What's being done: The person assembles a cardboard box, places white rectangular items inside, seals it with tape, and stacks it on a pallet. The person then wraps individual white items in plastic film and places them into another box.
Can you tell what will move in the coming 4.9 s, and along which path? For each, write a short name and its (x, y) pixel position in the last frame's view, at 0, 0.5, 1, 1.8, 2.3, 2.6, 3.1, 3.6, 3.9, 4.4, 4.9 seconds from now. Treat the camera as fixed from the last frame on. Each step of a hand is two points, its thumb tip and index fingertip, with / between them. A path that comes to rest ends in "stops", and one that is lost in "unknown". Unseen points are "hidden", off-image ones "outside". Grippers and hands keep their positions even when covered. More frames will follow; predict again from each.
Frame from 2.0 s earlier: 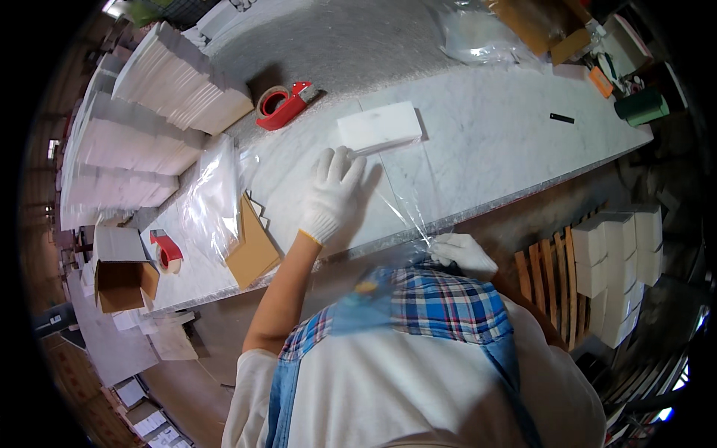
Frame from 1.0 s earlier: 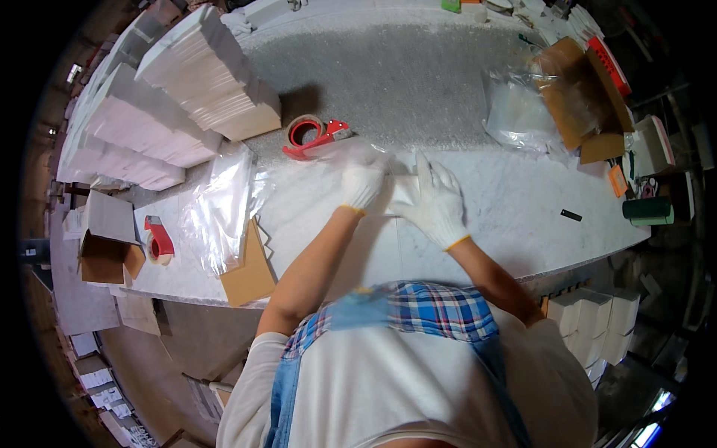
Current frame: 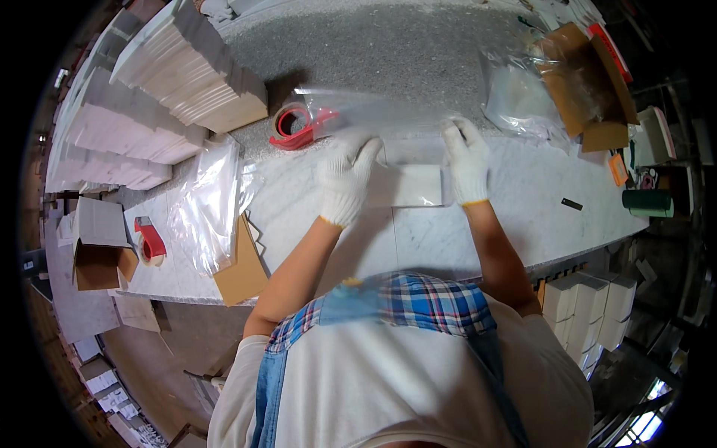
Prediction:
clear plastic film strip: (381, 118) (375, 126) (368, 103) (378, 119) (381, 111) (377, 111) (381, 123) (380, 123) (386, 118) (361, 106) (362, 112)
small bunch of white tiles: hidden hidden (160, 35) (172, 28) (233, 37) (395, 178) (410, 174) (416, 175) (404, 178) stops
left hand: (374, 145)/(371, 138) (359, 140)/(354, 142) (357, 150)/(353, 152) (150, 68)/(159, 29) (227, 88)/(198, 65) (386, 203)/(375, 168) (413, 207)/(394, 154) (416, 200)/(392, 146) (373, 150)/(332, 127) (367, 124)/(367, 125) (323, 130)/(310, 121)
right hand: (444, 126)/(441, 121) (406, 124)/(409, 122) (398, 126)/(406, 125) (398, 130)/(407, 128) (401, 124)/(407, 121) (396, 124)/(398, 123) (399, 117)/(399, 118) (396, 114)/(395, 117) (395, 75)/(390, 76) (382, 103)/(391, 99) (377, 94)/(375, 98)

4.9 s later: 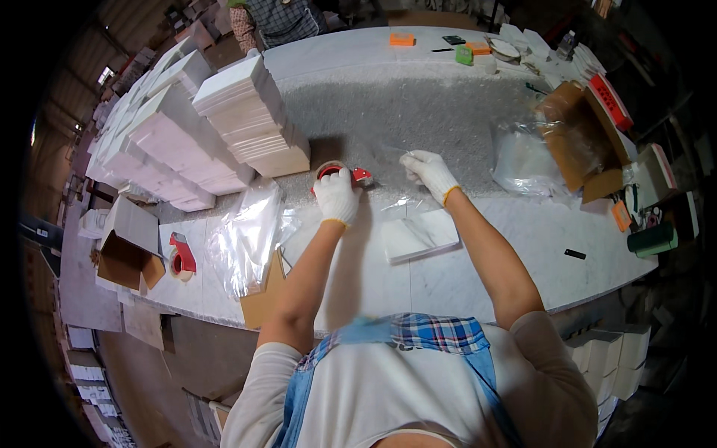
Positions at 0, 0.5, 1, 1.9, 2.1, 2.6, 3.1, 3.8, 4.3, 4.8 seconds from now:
red tape dispenser: (339, 177) (338, 175) (334, 172) (228, 174) (327, 174) (566, 235) (558, 245) stops
clear plastic film strip: (390, 174) (398, 169) (392, 164) (407, 178) (415, 178) hidden hidden (447, 170) (425, 270) (423, 271)
left hand: (356, 187)/(346, 178) (343, 190)/(341, 182) (335, 189)/(332, 185) (239, 189)/(235, 182) (316, 200)/(314, 189) (551, 243)/(555, 238) (509, 166)/(518, 129) (423, 174)/(428, 169) (395, 319)/(403, 311) (399, 266)/(401, 240)
right hand: (403, 159)/(401, 162) (422, 161)/(420, 162) (424, 159)/(424, 161) (435, 154)/(432, 153) (427, 148)/(425, 147) (414, 162)/(410, 165) (427, 151)/(428, 143) (478, 185)/(472, 177) (442, 316)/(441, 309) (431, 310)/(433, 305)

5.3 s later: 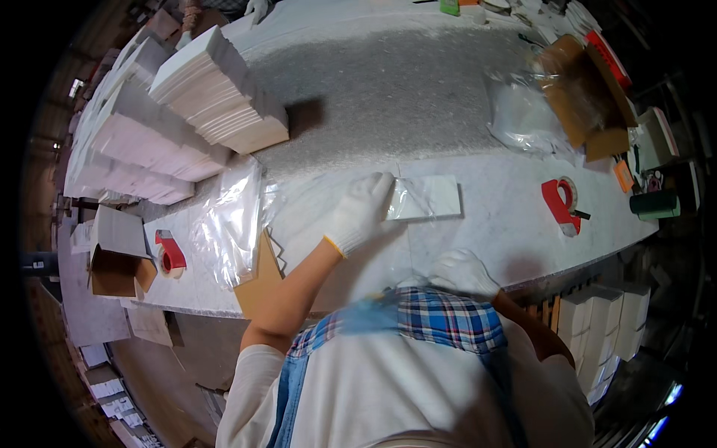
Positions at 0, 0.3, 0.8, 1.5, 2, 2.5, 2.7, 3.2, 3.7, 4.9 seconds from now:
clear plastic film strip: (417, 237) (432, 233) (423, 228) (416, 232) (443, 247) (435, 243) (433, 229) (426, 145) (419, 173) (421, 178)
small bunch of white tiles: (185, 58) (185, 58) (198, 51) (328, 100) (437, 191) (427, 194) stops
small bunch of white tiles: hidden hidden hidden hidden (197, 62) (197, 62) (197, 62) (197, 62) (197, 62) (275, 79)
left hand: (398, 223)/(387, 179) (385, 202)/(372, 159) (192, 86)/(199, 33) (324, 135)/(314, 89) (434, 216)/(423, 176) (410, 206)/(403, 171) (394, 228)/(397, 191) (409, 163)/(404, 163) (281, 97)/(265, 81) (273, 112)/(262, 59)
right hand: (434, 280)/(431, 271) (441, 282)/(440, 275) (444, 283)/(444, 277) (432, 280)/(434, 273) (433, 281)/(433, 274) (463, 274)/(458, 269) (482, 234)/(475, 230) (452, 131)/(450, 133) (435, 164)/(435, 166) (431, 166)/(428, 161)

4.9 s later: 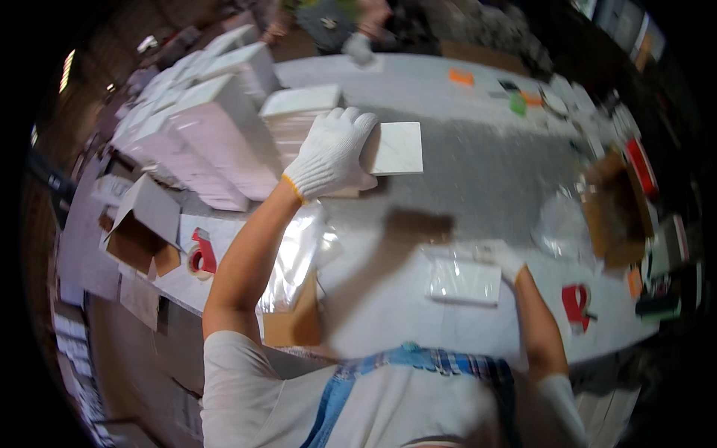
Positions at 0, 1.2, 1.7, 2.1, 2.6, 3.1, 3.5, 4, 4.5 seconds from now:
clear plastic film strip: (462, 263) (470, 247) (476, 244) (466, 285) (473, 291) (473, 286) (473, 288) hidden hidden
small bunch of white tiles: (381, 148) (475, 279) (472, 277) (472, 277) (472, 277) (472, 277) (472, 277) hidden hidden
left hand: (368, 176)/(372, 123) (460, 283)/(451, 228) (455, 245)/(455, 234) (438, 303)/(444, 292) (455, 293)/(463, 257) (442, 298)/(466, 263) (453, 291)/(463, 262) (445, 290)/(463, 260) (434, 282)/(453, 249)
right hand: (474, 254)/(470, 248) (482, 233)/(478, 233) (502, 250)/(495, 245) (494, 304)/(494, 295) (493, 310)/(491, 301) (490, 308)/(490, 302) (492, 306)/(494, 300) (477, 313)/(486, 304) (476, 298)/(483, 282)

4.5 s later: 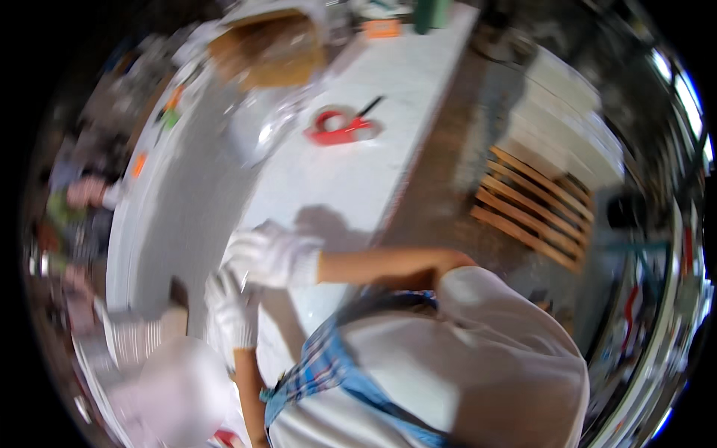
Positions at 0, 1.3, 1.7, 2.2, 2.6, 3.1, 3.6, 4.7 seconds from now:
red tape dispenser: (341, 127) (341, 127) (341, 127) (341, 127) (341, 127) (341, 127) (334, 128) (382, 66)
white cardboard box: hidden (509, 386) (507, 379) (490, 381) (407, 403) (301, 444) (178, 345) (232, 133)
left hand: (252, 287)/(223, 264) (467, 375)/(478, 376) (505, 359)/(514, 358) (495, 363)/(501, 357) (431, 393)/(438, 394) outside outside (226, 227)/(224, 216)
right hand: (251, 273)/(238, 261) (392, 337)/(393, 337) (412, 381)/(412, 378) outside unknown

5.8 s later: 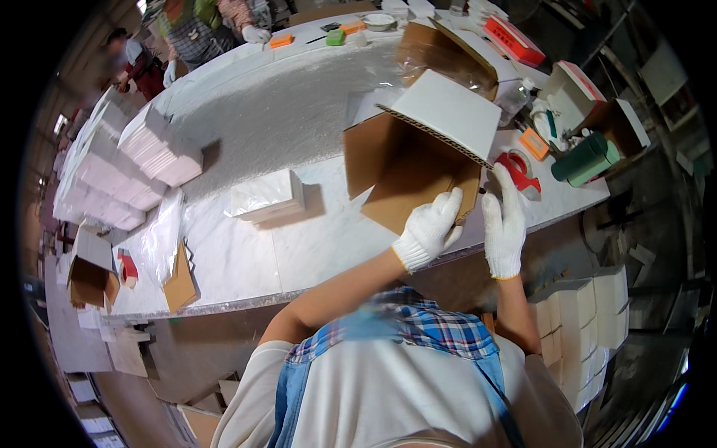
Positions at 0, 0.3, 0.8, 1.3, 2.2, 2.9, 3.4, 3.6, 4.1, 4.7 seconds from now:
stack of white marble tiles: (267, 197) (267, 197) (276, 196) (279, 203) (282, 230) (278, 231) (288, 229) (287, 229) (235, 231) (227, 236)
white cardboard box: (423, 151) (420, 165) stops
left hand: (457, 226)/(456, 189) (423, 242)/(421, 203) (262, 190)/(260, 192) (264, 208)/(262, 193) (279, 265)/(251, 210) (272, 266)/(251, 212) (286, 255)/(282, 202) (285, 256)/(283, 204) (252, 265)/(225, 210) (245, 265)/(224, 220)
right hand: (491, 196)/(500, 168) (453, 246)/(453, 225) (300, 180)/(323, 179) (288, 204)/(310, 180) (297, 257)/(323, 198) (309, 238)/(327, 199) (308, 262)/(316, 199) (305, 259)/(313, 199) (231, 251)/(211, 207) (243, 267)/(223, 202)

